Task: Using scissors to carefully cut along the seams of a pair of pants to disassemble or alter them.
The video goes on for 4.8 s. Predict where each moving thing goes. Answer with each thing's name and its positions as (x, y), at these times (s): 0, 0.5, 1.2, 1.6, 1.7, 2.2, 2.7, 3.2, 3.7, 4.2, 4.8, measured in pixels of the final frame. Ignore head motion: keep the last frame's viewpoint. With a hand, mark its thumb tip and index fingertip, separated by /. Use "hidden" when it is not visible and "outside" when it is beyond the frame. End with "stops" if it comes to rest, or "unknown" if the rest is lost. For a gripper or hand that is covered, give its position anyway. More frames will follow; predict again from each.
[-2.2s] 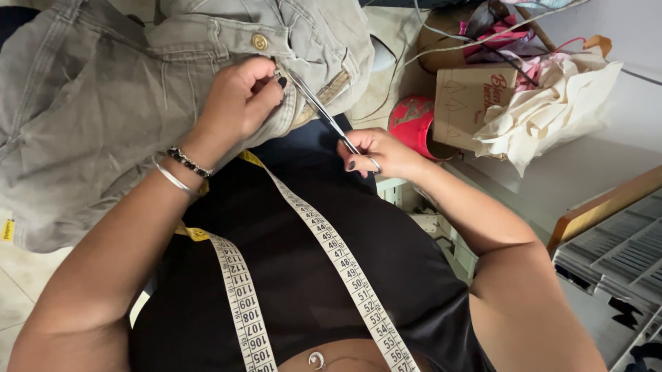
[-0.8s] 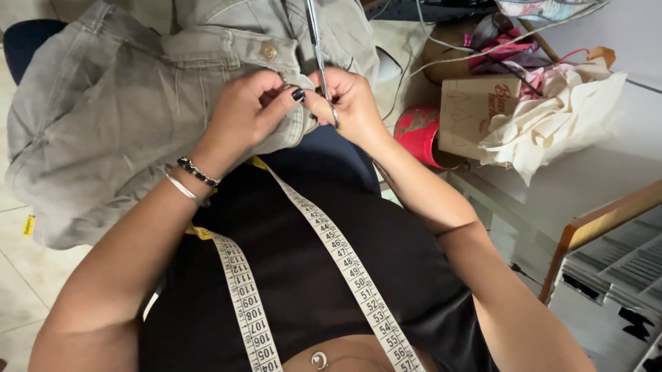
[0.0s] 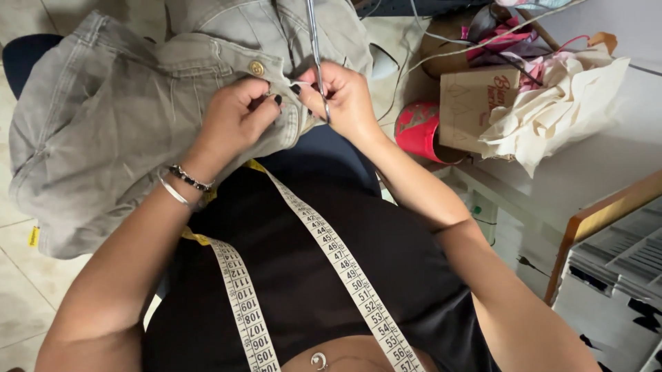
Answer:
metal scissors: (318, 60) (319, 53) (319, 49) (358, 118) (336, 125) (336, 128) (333, 128) (334, 125) (343, 121) (310, 69) (318, 65)
left hand: (278, 103)/(259, 117) (272, 98)/(261, 112) (272, 97)/(277, 90) (278, 92)/(278, 104) (279, 91)/(280, 104) (281, 91)/(283, 93) (279, 93)/(281, 90) (278, 93)/(280, 94) (279, 94)/(279, 93) (280, 111)/(269, 113) (279, 106)/(275, 113)
right hand: (299, 87)/(303, 92) (298, 82)/(300, 81) (301, 78)/(301, 79) (358, 163)/(350, 150) (357, 180)/(355, 167) (350, 181)/(361, 172) (340, 177)/(361, 164) (341, 175)/(359, 161) (347, 172)/(361, 159) (294, 91)/(300, 96) (310, 107)/(324, 104)

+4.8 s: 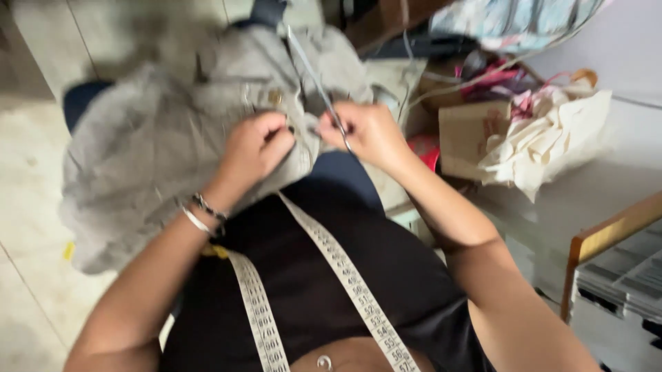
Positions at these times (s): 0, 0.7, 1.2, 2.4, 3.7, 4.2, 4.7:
light gray pants: (202, 134) (197, 143) (195, 146) (232, 210) (225, 144) (182, 150) (248, 125)
metal scissors: (324, 95) (331, 88) (326, 87) (448, 123) (367, 102) (405, 134) (402, 124)
left hand: (291, 131)/(287, 137) (282, 148)/(293, 126) (288, 181)/(307, 155) (210, 337)/(217, 350) (155, 174)/(114, 134) outside/(20, 251) unknown
right hand: (317, 130)/(329, 128) (309, 118)/(318, 108) (309, 110)/(312, 96) (400, 187)/(405, 148) (345, 117)/(345, 107) (362, 182)/(363, 157) (364, 168)/(368, 151)

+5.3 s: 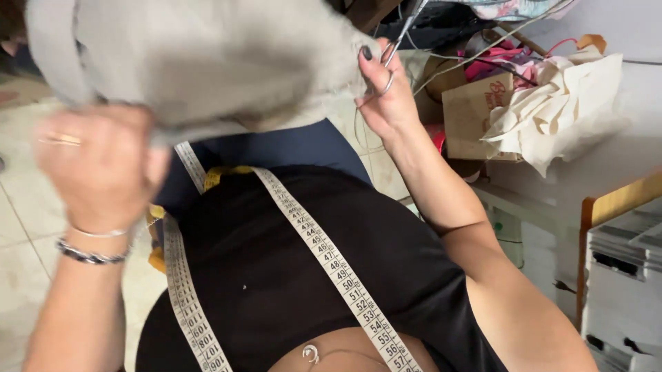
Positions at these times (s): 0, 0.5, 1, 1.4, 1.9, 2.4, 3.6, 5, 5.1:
light gray pants: (207, 62) (207, 68) (206, 82) (203, 86) (208, 91) (213, 96) (200, 91) (187, 78) (184, 80)
metal scissors: (398, 41) (368, 57) (364, 66) (389, 83) (372, 140) (371, 148) (378, 146) (321, 64) (341, 66)
left hand: (161, 149)/(148, 109) (169, 141)/(131, 108) (308, 119)/(306, 127) (303, 121)/(300, 144) (297, 120)/(300, 139) (300, 126)/(302, 153) (285, 113)/(281, 125) (280, 111)/(275, 150) (278, 109)/(275, 149)
right hand: (352, 67)/(366, 64) (336, 85)/(350, 82) (334, 91)/(346, 90) (359, 127)/(361, 97) (387, 192)/(381, 180) (393, 191)/(390, 169) (390, 183)/(379, 161) (298, 95)/(303, 84) (316, 98)/(320, 82)

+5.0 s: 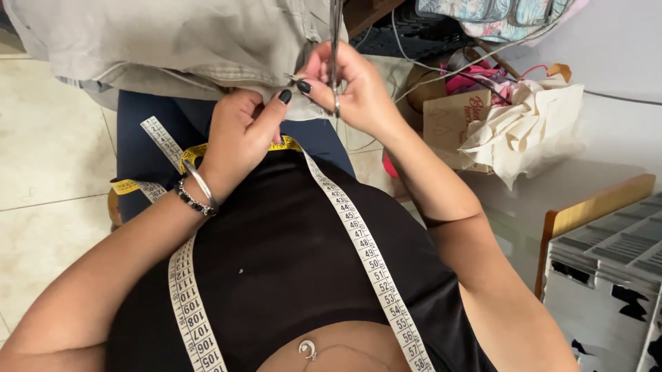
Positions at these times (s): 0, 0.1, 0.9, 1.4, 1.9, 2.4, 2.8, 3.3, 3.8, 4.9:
light gray pants: (191, 46) (188, 49) (193, 56) (193, 57) (191, 54) (184, 57) (190, 57) (190, 48) (190, 57) (195, 59)
metal scissors: (334, 52) (354, 57) (353, 123) (349, 124) (294, 73) (284, 69) (309, 71) (307, 60) (340, 130) (336, 126)
left hand: (287, 95)/(276, 136) (286, 92)/(277, 135) (283, 94)/(283, 127) (286, 96)/(281, 137) (290, 105)/(257, 132) (286, 106)/(249, 135) (285, 113)/(252, 138) (280, 91)/(247, 132) (271, 90)/(254, 132) (274, 93)/(242, 133)
right hand: (307, 81)/(314, 71) (325, 86)/(331, 70) (370, 164)/(379, 144) (364, 167)/(376, 149) (305, 105)/(308, 94) (296, 90)/(314, 95) (300, 99)/(301, 96) (305, 98)/(313, 95) (357, 176)/(362, 149) (351, 167)/(368, 142)

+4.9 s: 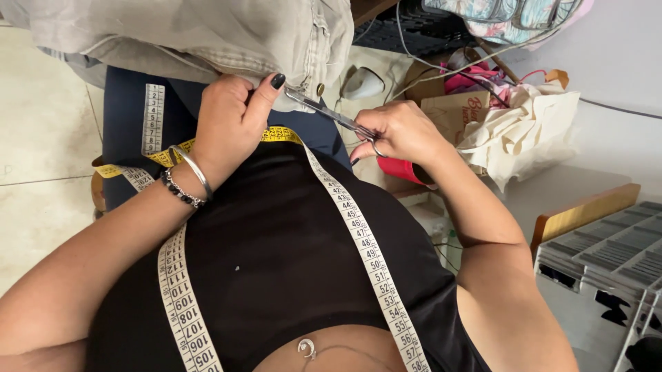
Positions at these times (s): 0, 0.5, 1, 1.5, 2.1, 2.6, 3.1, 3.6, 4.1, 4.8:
light gray pants: (197, 37) (200, 37) (199, 44) (199, 44) (207, 53) (217, 61) (217, 59) (205, 51) stops
metal scissors: (339, 119) (369, 70) (280, 61) (312, 57) (348, 130) (343, 123) (343, 123) (290, 63) (305, 65) (340, 127)
left hand: (279, 79)/(243, 120) (282, 89)/(258, 119) (281, 92)/(252, 120) (285, 87)/(255, 121) (279, 85)/(251, 117) (279, 86)/(250, 117) (280, 89)/(252, 121) (286, 94)/(253, 125) (285, 97)/(253, 128) (280, 82)/(249, 117)
right hand: (352, 162)/(371, 137) (348, 119)/(349, 90) (296, 81)/(304, 76) (300, 82)/(303, 82) (361, 174)/(372, 154) (354, 167)/(370, 148) (354, 166)/(374, 150) (296, 94)/(295, 84) (296, 88)/(298, 85) (356, 174)/(368, 154)

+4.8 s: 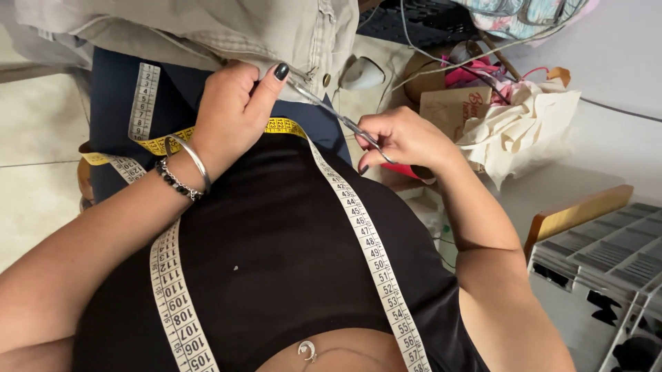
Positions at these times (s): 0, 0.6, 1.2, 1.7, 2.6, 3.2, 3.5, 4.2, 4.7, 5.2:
light gray pants: (207, 31) (209, 34) (189, 26) (190, 25) (196, 23) (194, 23) (200, 25) (194, 15) stops
metal scissors: (343, 120) (341, 117) (282, 55) (294, 48) (319, 45) (338, 115) (337, 112) (339, 113) (341, 112) (336, 106)
left hand: (283, 70)/(249, 106) (281, 73)/(247, 109) (281, 84)/(250, 114) (278, 93)/(247, 118) (278, 80)/(236, 112) (269, 69)/(248, 110) (268, 70)/(248, 112) (272, 71)/(252, 107) (272, 74)/(256, 106) (268, 71)/(250, 107)
right hand: (358, 169)/(371, 149) (350, 163)/(370, 146) (295, 84)/(296, 74) (291, 71)/(302, 73) (300, 71)/(303, 78) (351, 160)/(366, 140) (350, 155)/(365, 137) (345, 154)/(360, 138) (357, 163)/(365, 144) (345, 150)/(362, 132)

